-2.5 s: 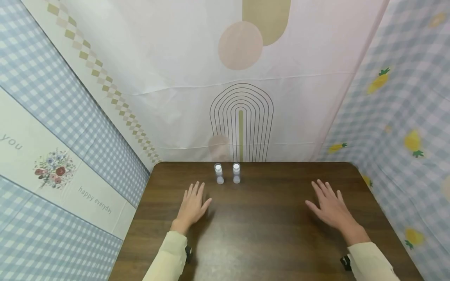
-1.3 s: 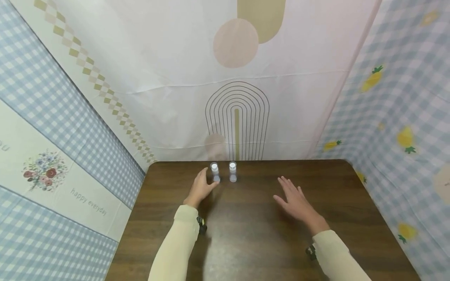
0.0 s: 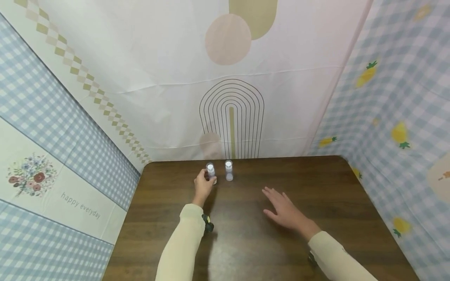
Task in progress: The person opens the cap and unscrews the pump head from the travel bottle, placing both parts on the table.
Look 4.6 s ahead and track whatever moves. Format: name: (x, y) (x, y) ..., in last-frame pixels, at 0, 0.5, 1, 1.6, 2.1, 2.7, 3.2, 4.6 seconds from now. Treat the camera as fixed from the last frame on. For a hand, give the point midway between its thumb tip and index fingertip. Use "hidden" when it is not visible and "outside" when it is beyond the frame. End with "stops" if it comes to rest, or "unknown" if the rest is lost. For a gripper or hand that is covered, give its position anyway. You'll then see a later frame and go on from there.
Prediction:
small clear travel bottle: (211, 175) (212, 183) (219, 188) (224, 194) (229, 195) (235, 199) (236, 201) (231, 201)
clear plastic cap: (210, 167) (211, 175) (219, 181) (232, 188) (243, 192) (250, 196) (253, 198) (265, 195)
white pump head: (210, 169) (211, 177) (219, 182) (231, 189) (241, 193) (246, 196) (247, 199) (241, 197)
left hand: (214, 174) (215, 182) (222, 187) (229, 192) (235, 194) (240, 198) (241, 200) (236, 200)
right hand: (265, 200) (256, 196) (250, 188) (249, 188) (248, 190) (250, 196) (250, 199) (263, 196)

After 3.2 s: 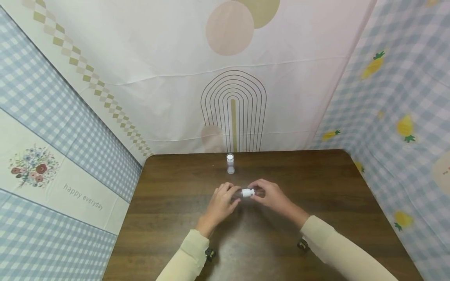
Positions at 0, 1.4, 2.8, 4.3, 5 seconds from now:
small clear travel bottle: (237, 194) (233, 194) (231, 193) (236, 186) (242, 186)
clear plastic cap: (255, 192) (266, 189) (269, 191) (267, 196) hidden
white pump head: (248, 193) (243, 190) (238, 187) (247, 182) (252, 184)
left hand: (242, 194) (237, 194) (236, 192) (242, 185) (246, 186)
right hand: (251, 193) (264, 190) (268, 191) (256, 180) (252, 184)

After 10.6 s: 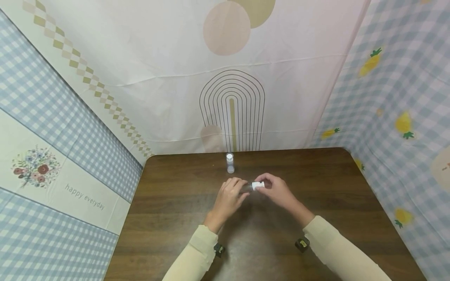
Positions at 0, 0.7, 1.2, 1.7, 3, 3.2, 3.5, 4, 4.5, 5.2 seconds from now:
white pump head: (258, 185) (259, 187) (258, 186) (259, 186) (278, 182) (281, 182) (286, 183) (294, 187) (298, 190) (297, 191)
right hand: (257, 185) (257, 187) (258, 184) (258, 186) (276, 183) (281, 183) (286, 184) (294, 187) (298, 191) (297, 192)

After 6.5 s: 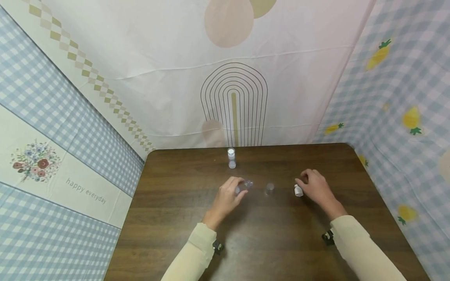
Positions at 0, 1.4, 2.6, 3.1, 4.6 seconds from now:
left hand: (247, 186) (241, 185) (227, 174) (228, 164) (235, 160)
right hand: (301, 178) (300, 173) (293, 168) (278, 165) (258, 175)

